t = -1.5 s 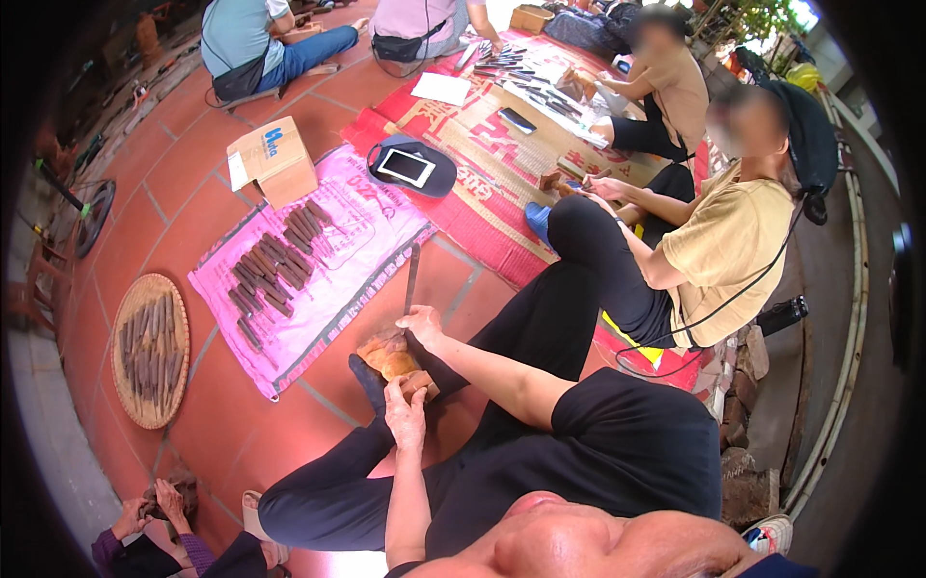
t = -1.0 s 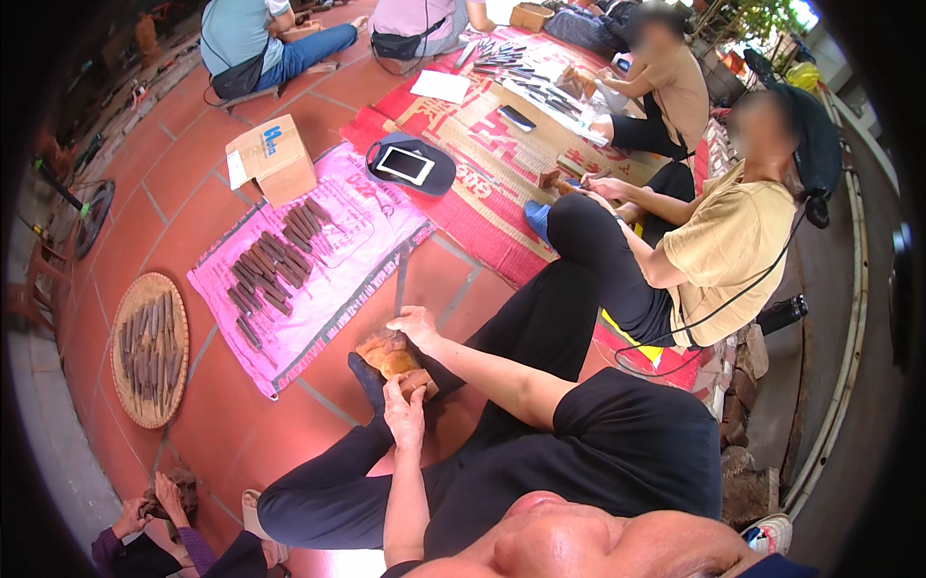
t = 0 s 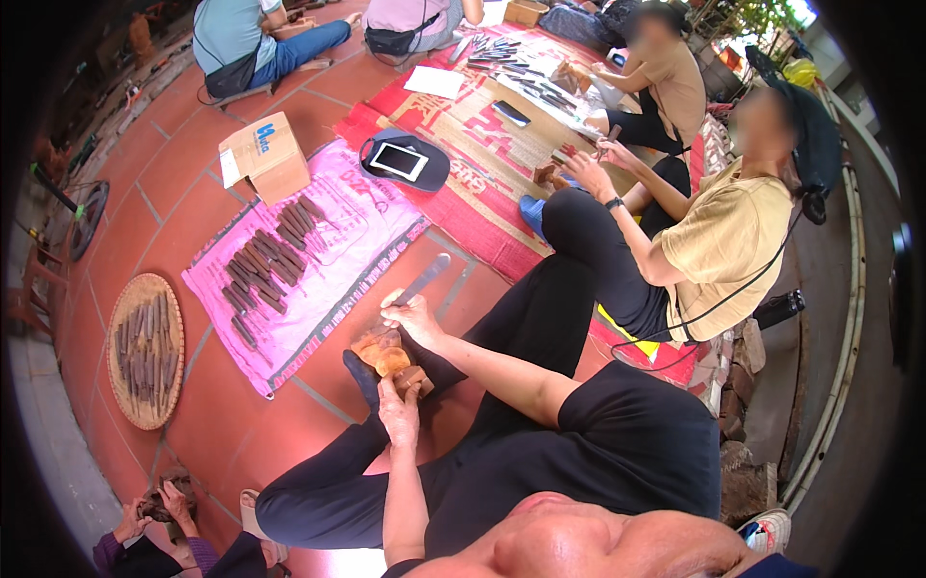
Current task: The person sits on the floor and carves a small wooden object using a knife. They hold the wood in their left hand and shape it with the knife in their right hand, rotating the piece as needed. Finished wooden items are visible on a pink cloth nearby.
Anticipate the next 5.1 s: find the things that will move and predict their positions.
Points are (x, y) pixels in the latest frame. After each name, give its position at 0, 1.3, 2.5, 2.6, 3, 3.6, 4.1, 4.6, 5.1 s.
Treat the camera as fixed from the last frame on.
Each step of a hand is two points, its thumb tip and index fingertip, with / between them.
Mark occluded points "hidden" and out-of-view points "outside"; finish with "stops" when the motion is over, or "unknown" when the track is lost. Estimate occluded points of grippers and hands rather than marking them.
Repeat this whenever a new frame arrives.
long flat steel carving knife: (414, 289) (415, 303) (432, 303) (432, 305) (416, 302) (420, 296) (414, 299) (422, 297) (425, 298)
left hand: (415, 386)/(393, 374) (397, 371)/(397, 374) (408, 369)/(403, 372) stops
right hand: (386, 312)/(387, 312) (399, 327)/(398, 329) (410, 322)/(411, 324) (410, 321)/(412, 323) (403, 329)/(406, 329) (402, 318)/(409, 321) stops

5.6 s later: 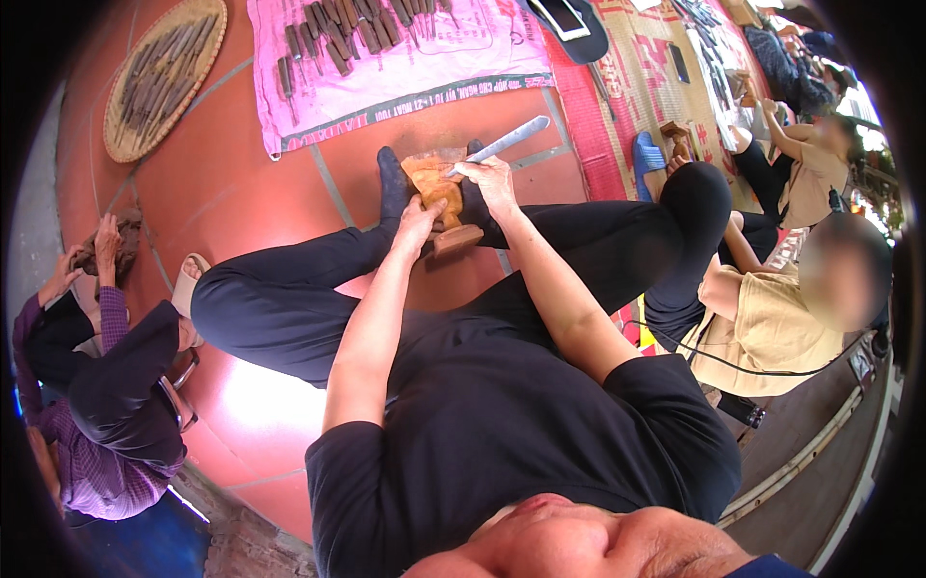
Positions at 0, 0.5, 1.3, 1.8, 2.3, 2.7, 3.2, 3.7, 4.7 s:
long flat steel carving knife: (495, 147) (504, 150) (511, 154) (513, 152) (499, 149) (502, 150) stops

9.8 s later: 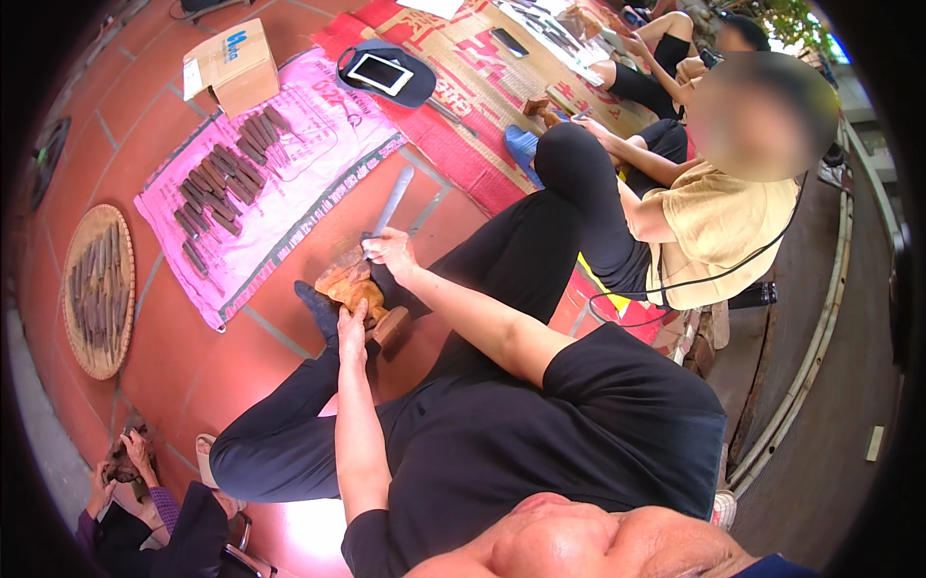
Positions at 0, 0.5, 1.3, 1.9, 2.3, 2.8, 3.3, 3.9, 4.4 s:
long flat steel carving knife: (388, 211) (384, 218) (390, 217) (391, 215) (395, 216) (390, 213) (373, 223) (388, 211) (382, 215)

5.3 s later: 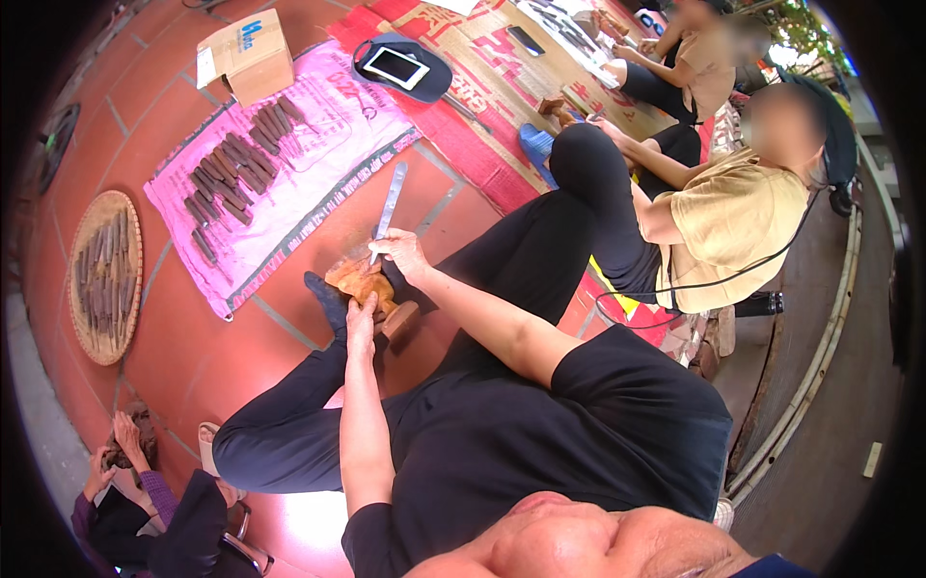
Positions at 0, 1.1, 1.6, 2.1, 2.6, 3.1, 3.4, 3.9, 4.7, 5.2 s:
long flat steel carving knife: (386, 214) (403, 203) (409, 227) (405, 228) (408, 228) (412, 222) (407, 227) (408, 224) (407, 225) (415, 216)

